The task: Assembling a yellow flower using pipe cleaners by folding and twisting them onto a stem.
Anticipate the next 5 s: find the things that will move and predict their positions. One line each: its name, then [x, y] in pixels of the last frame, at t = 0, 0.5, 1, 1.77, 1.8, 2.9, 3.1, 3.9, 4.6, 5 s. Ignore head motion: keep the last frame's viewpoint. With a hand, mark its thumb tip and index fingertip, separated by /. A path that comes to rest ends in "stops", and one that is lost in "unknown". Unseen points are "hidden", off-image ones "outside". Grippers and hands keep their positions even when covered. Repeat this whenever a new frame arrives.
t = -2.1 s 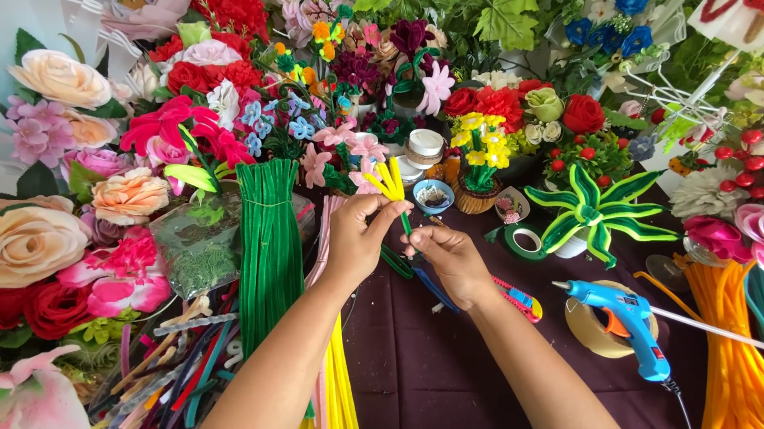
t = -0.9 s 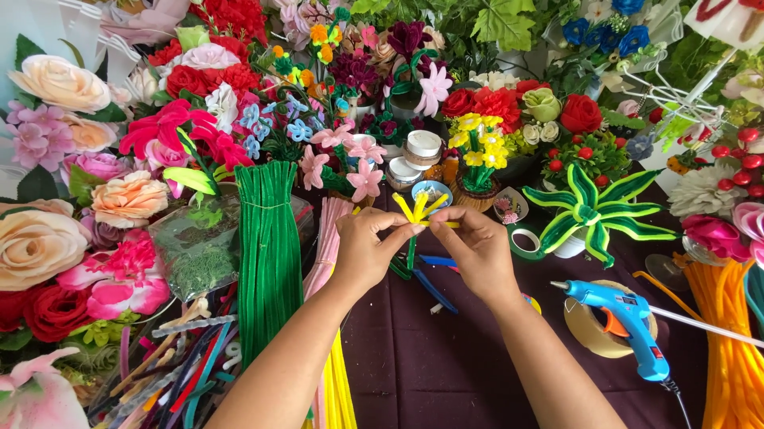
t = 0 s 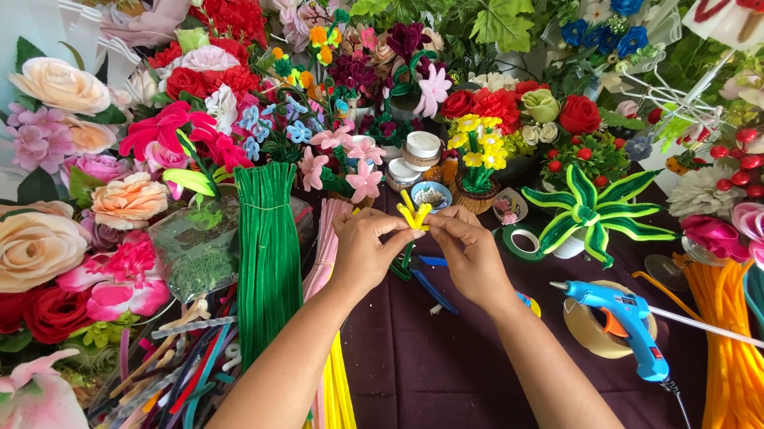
yellow pipe cleaner flower with green stem: [415, 224] [420, 221] [428, 230] [430, 232] [430, 231] [437, 236] [431, 234] [418, 226] [417, 229] [414, 222]
left hand: [416, 230]/[414, 233] [418, 232]/[419, 232] [424, 241]/[423, 240] [427, 241]/[431, 246] [428, 242]/[432, 246] [429, 251]/[431, 251] [424, 243]/[425, 247] [418, 235]/[417, 237] [420, 236]/[422, 240] [409, 226]/[415, 222]
right hand: [435, 225]/[423, 219] [433, 227]/[431, 207] [436, 227]/[440, 220] [437, 226]/[438, 218] [437, 226]/[438, 219] [431, 228]/[436, 228] [435, 225]/[433, 223] [440, 227]/[430, 233] [430, 235]/[430, 234] [436, 233]/[428, 228]

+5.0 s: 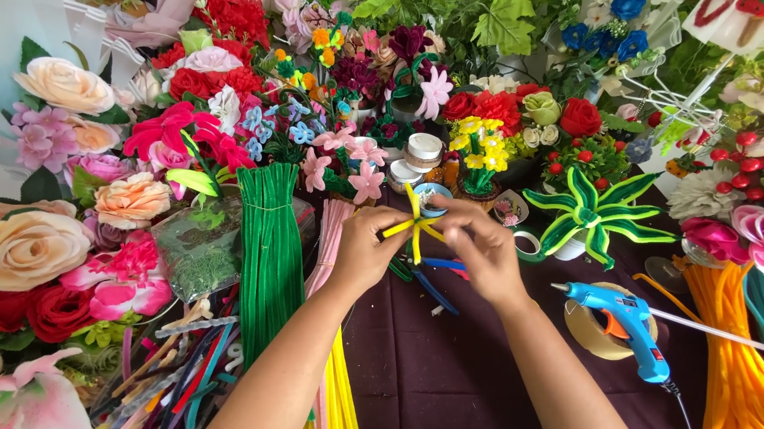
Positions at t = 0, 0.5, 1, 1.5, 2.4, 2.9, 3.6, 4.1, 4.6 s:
yellow pipe cleaner flower with green stem: [417, 223] [433, 230] [429, 231] [429, 232] [419, 225] [414, 222] [404, 215] stops
left hand: [412, 228]/[418, 223] [422, 248]/[437, 228] [427, 238]/[430, 226] [429, 240]/[433, 230] [419, 228]/[422, 224] [416, 225]/[419, 224] [410, 219]/[409, 213] [406, 210]/[406, 214] [409, 209]/[405, 205]
right hand: [439, 234]/[431, 229] [435, 227]/[438, 228] [432, 226]/[432, 228] [442, 221]/[442, 224] [431, 223]/[431, 219] [424, 225]/[426, 221] [429, 224]/[445, 215] [406, 236]/[406, 236] [408, 235]/[411, 235]

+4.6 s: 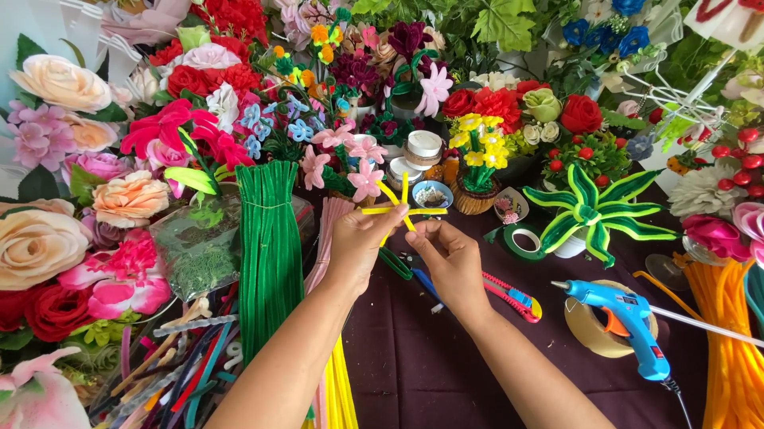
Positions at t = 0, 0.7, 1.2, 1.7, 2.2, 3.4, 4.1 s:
yellow pipe cleaner flower with green stem: [402, 211] [409, 221] [415, 224] [419, 226] [421, 226] [428, 229] [416, 219]
left hand: [408, 206]/[404, 202] [415, 217]/[412, 215] [424, 222]/[422, 223] [421, 219]/[422, 221] [420, 220]/[425, 221] [422, 232]/[433, 223] [416, 222]/[421, 215]
right hand: [407, 232]/[410, 233] [433, 229]/[426, 220] [427, 242]/[419, 237] [424, 250]/[423, 244] [424, 238]/[428, 235] [423, 235]/[429, 232] [435, 233]/[439, 216]

